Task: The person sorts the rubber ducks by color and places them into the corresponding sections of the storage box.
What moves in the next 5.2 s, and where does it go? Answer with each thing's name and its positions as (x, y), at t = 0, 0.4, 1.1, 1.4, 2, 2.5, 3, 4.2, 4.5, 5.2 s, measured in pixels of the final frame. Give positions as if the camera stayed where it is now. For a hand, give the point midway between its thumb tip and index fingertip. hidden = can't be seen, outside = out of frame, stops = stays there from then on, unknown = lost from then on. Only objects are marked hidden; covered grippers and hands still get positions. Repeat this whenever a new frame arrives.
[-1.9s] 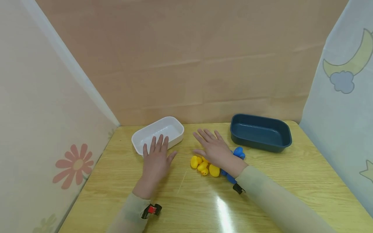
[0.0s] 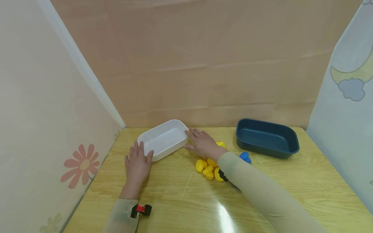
white plastic storage box: (163, 140) (164, 140) (168, 139) (171, 138) (180, 136) (186, 135) (190, 134) stops
left hand: (147, 148) (147, 149) (149, 146) (151, 144) (160, 140) (166, 137) (171, 137) (172, 134) stops
right hand: (188, 140) (188, 141) (192, 144) (195, 146) (204, 147) (209, 148) (214, 149) (223, 145) (223, 144) (222, 148)

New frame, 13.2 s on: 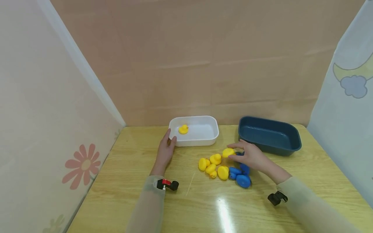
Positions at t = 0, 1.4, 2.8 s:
yellow rubber duck: (228, 153) (214, 132) (202, 127)
right hand: (232, 153) (217, 132) (205, 126)

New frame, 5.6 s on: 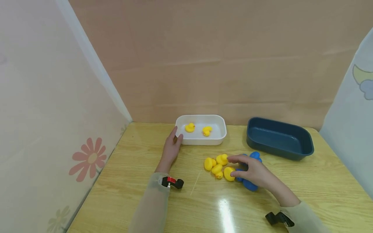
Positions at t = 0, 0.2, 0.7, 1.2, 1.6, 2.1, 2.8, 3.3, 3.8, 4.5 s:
yellow rubber duck: (230, 173) (230, 173) (230, 173) (228, 172) (228, 172) (228, 171) (227, 160) (229, 149) (227, 141) (222, 130)
right hand: (233, 168) (233, 169) (232, 171) (231, 173) (229, 174) (230, 174) (231, 162) (233, 150) (231, 142) (226, 131)

